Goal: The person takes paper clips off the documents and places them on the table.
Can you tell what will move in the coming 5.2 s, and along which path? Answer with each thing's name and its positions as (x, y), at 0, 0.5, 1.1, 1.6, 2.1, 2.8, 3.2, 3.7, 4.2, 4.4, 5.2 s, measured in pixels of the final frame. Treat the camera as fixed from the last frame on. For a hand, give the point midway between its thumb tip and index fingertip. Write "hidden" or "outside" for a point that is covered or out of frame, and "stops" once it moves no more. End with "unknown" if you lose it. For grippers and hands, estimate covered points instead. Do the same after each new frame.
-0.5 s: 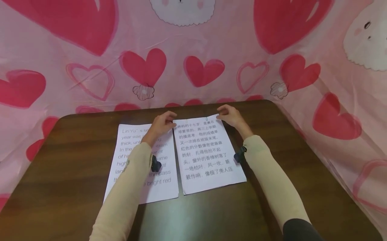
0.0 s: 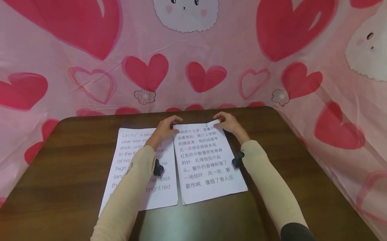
green paper clip: (206, 125) (206, 125) (206, 125) (206, 125) (215, 122) (214, 122) (214, 122) (216, 120) (222, 116) (229, 115) (244, 127)
right hand: (214, 121) (214, 122) (218, 120) (212, 119) (213, 122) (211, 121) (211, 121) (213, 119) (220, 114) (227, 113) (244, 124)

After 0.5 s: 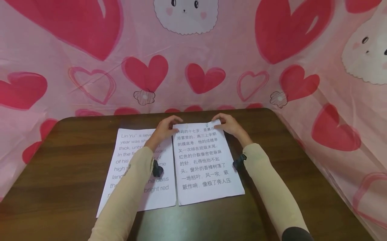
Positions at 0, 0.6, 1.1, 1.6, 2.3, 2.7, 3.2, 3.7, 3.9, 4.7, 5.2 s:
green paper clip: (207, 125) (207, 125) (207, 125) (214, 123) (213, 123) (213, 123) (215, 121) (221, 117) (227, 116) (242, 128) (242, 129)
right hand: (213, 124) (217, 121) (211, 120) (211, 123) (210, 122) (210, 122) (212, 120) (219, 116) (226, 114) (242, 125) (243, 128)

